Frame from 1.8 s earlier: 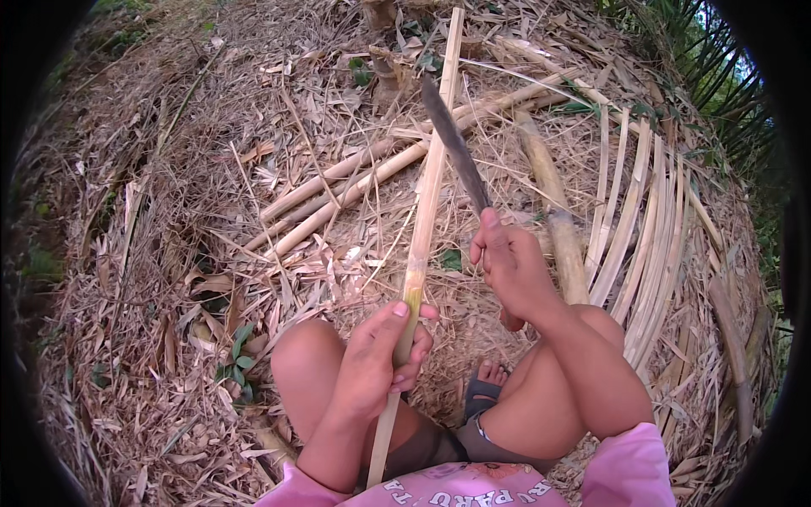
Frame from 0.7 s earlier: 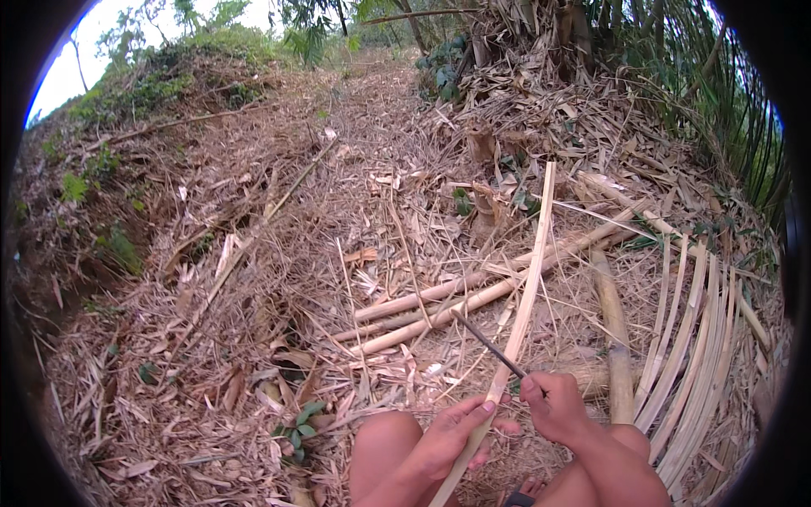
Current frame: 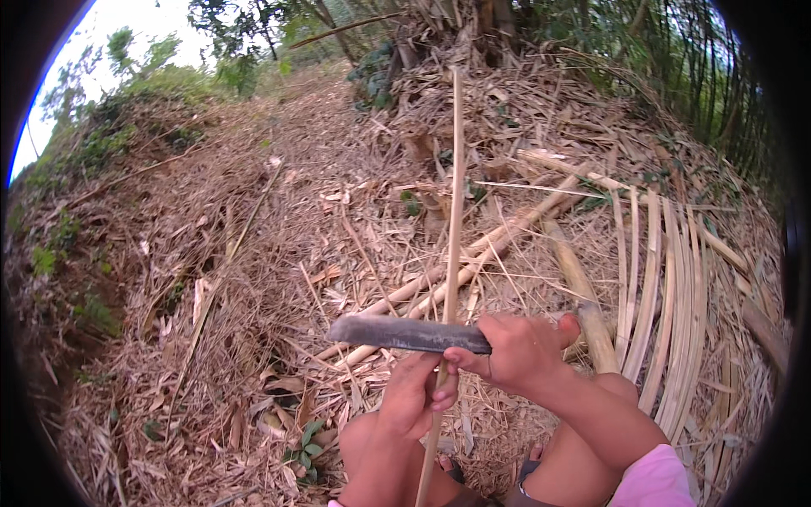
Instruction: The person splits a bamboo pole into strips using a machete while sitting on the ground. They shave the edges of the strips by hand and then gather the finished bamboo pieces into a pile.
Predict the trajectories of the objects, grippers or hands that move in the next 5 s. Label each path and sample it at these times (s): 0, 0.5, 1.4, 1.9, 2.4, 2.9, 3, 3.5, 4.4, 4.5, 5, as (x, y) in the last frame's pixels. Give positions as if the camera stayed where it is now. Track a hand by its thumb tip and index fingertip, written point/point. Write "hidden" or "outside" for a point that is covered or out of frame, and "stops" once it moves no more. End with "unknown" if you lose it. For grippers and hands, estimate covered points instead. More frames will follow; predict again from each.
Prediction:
machete with red-brown handle: (450, 338) (455, 370) (481, 338) (476, 341) (489, 333) (542, 233) (536, 242) (516, 262) (451, 367) (455, 362) (466, 348)
long pale bamboo strip: (450, 311) (458, 342) (472, 316) (482, 327) (489, 333) (511, 359) (508, 363) (472, 362) (446, 336) stops
left hand: (436, 348)/(453, 356) (449, 379)/(462, 386) (460, 384)/(475, 399) (464, 402)/(473, 393) (463, 414)/(471, 405) (470, 447)/(468, 455) (465, 457)/(468, 467) (436, 462)/(448, 468) (439, 361)/(450, 369) (442, 368)/(450, 374) (439, 365)/(449, 376)
right hand: (449, 359)/(491, 341) (449, 387)/(490, 365) (475, 349)/(508, 347) (475, 355)/(510, 340) (493, 342)/(521, 329) (545, 258)/(552, 282) (537, 265)/(547, 290) (496, 259)/(500, 294) (445, 383)/(482, 356) (446, 378)/(483, 350) (460, 366)/(494, 335)

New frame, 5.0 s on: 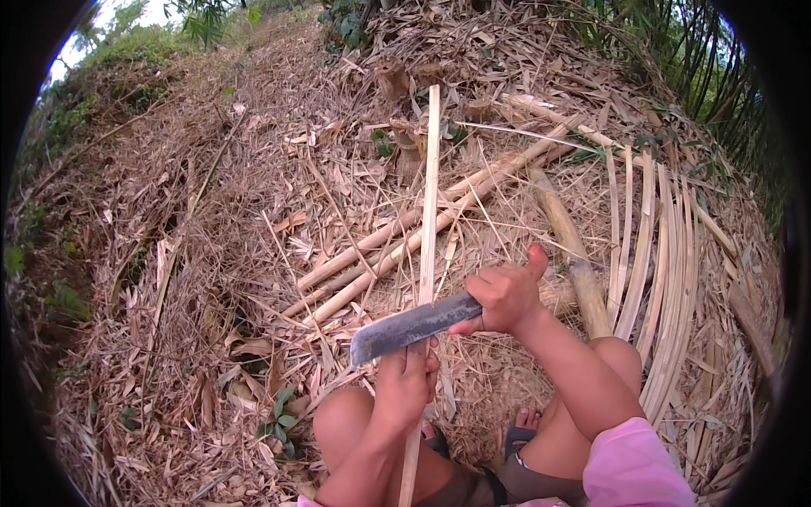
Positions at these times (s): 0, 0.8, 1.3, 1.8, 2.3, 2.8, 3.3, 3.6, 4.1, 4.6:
machete with red-brown handle: (451, 311) (455, 304) (495, 245) (480, 273) (579, 174) (552, 216) (525, 225) (454, 284) (460, 260) (541, 200)
long pale bamboo strip: (426, 292) (437, 310) (454, 320) (456, 320) (478, 330) (440, 286) (435, 283) (433, 262) (426, 294) (472, 342)
left hand: (422, 333)/(433, 345) (422, 370)/(433, 381) (437, 372)/(452, 389) (436, 387)/(449, 403) (423, 436)/(428, 439) (425, 332)/(444, 343) (429, 293)/(454, 291) (428, 296)/(448, 299) (424, 333)/(442, 343) (450, 376)/(464, 386)
right hand: (445, 333)/(483, 294) (454, 321)/(489, 284) (494, 259)/(524, 273) (488, 266)/(513, 247) (580, 175)/(581, 214) (540, 207)/(539, 225) (516, 228)/(505, 214) (461, 296)/(482, 280) (463, 280)/(493, 273) (531, 188)/(548, 210)

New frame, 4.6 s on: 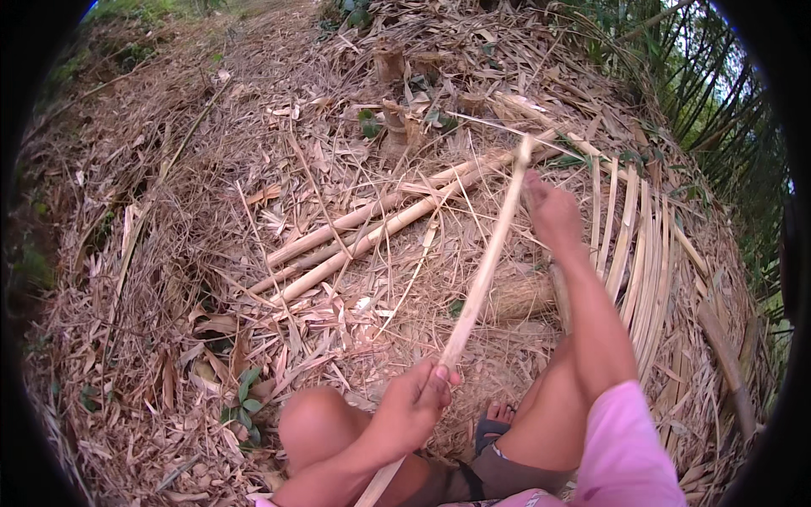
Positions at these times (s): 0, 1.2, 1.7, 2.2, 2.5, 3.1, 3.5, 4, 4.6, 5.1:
machete with red-brown handle: (532, 196) (471, 215) (389, 254) (390, 257) (394, 257) (390, 260) (386, 264) (380, 267) (375, 272) (374, 272)
long pale bamboo strip: (463, 330) (453, 315) (419, 366) stops
left hand: (440, 364)/(452, 374) (453, 324)/(392, 287) outside outside outside outside outside outside outside outside/(321, 498)
right hand: (526, 183)/(537, 207) (448, 258)/(441, 248) (379, 265)/(388, 284) (380, 266)/(387, 279) (382, 265)/(393, 278) (377, 264)/(390, 280) (373, 269)/(385, 281) (372, 271)/(380, 284) stops

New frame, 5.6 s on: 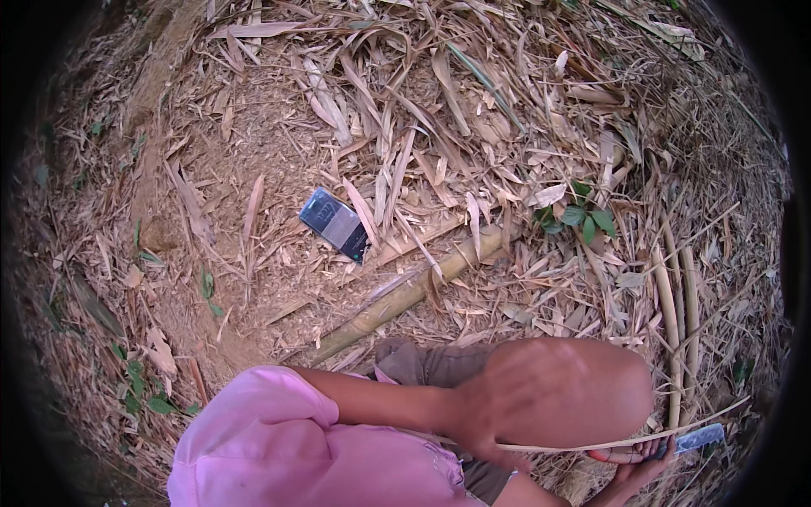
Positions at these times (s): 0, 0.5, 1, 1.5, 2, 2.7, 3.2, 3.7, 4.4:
machete with red-brown handle: (675, 444) (675, 452) (671, 488) outside outside outside outside outside outside
long pale bamboo strip: (589, 447) (594, 449) (615, 469) outside outside outside outside (639, 496) outside
left hand: (531, 459)/(572, 381) (540, 379)/(542, 333) (632, 487)/(637, 459) outside outside outside outside (637, 501)/(634, 501) outside
right hand: (676, 434)/(664, 440) (674, 444)/(662, 453) (674, 483)/(663, 485) outside outside outside outside outside outside

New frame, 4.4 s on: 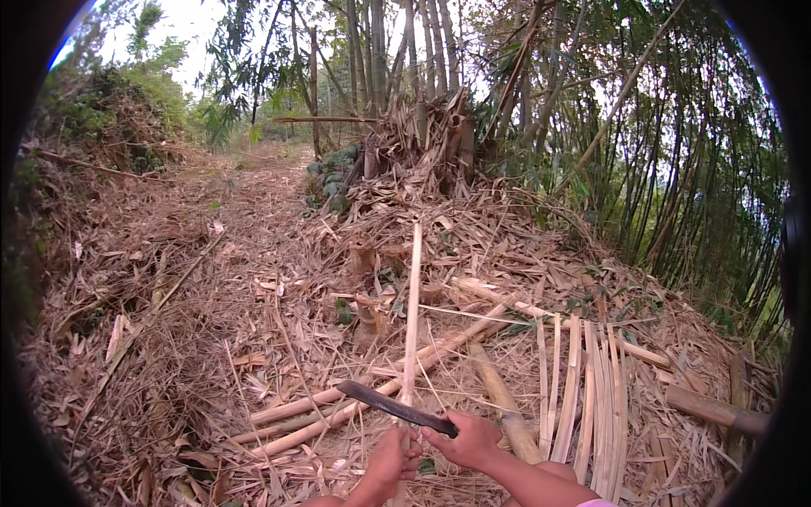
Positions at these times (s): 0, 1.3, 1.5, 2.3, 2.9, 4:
machete with red-brown handle: (428, 421) (404, 433) (410, 435) (398, 450) (447, 385) (440, 385)
long pale bamboo strip: (407, 399) (420, 410) (423, 414) (408, 434) (424, 434) (419, 418)
left hand: (405, 432)/(413, 437) (414, 446)/(422, 455) (418, 447)/(420, 455) (404, 451)/(413, 458) (415, 450)/(426, 461) (408, 471)/(410, 480)
right hand: (424, 432)/(442, 425) (405, 448)/(440, 436) (412, 449)/(446, 429) (403, 455)/(436, 441) (443, 389)/(466, 400) (443, 399)/(472, 402)

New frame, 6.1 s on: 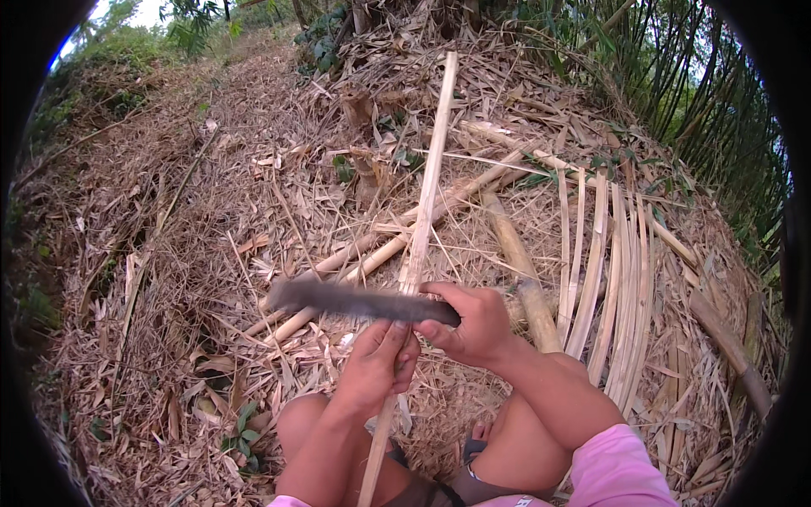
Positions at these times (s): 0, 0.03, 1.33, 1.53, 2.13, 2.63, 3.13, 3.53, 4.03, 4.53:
machete with red-brown handle: (399, 308) (397, 324) (392, 321) (402, 292) (407, 291) (432, 245) (427, 256) (413, 282) (493, 231) (493, 229)
long pale bamboo strip: (411, 279) (408, 281) (395, 293) (395, 289) (402, 305) (412, 296) (406, 284) (408, 268) (426, 274) (438, 279)
left hand: (402, 323)/(413, 342) (400, 326)/(409, 345) (395, 323)/(408, 337) (400, 324)/(412, 339) (392, 338)/(409, 350) (405, 345)/(415, 363) (395, 357)/(404, 376) (389, 354)/(398, 370) (398, 359)/(410, 374) (410, 357)/(420, 373)
right hand: (410, 330)/(433, 305) (408, 339)/(435, 303) (396, 338)/(442, 317) (408, 318)/(452, 299) (412, 304)/(449, 299) (443, 257)/(475, 268) (433, 280)/(468, 278) (424, 298)/(462, 291) (455, 253)/(470, 225) (464, 235)/(467, 226)

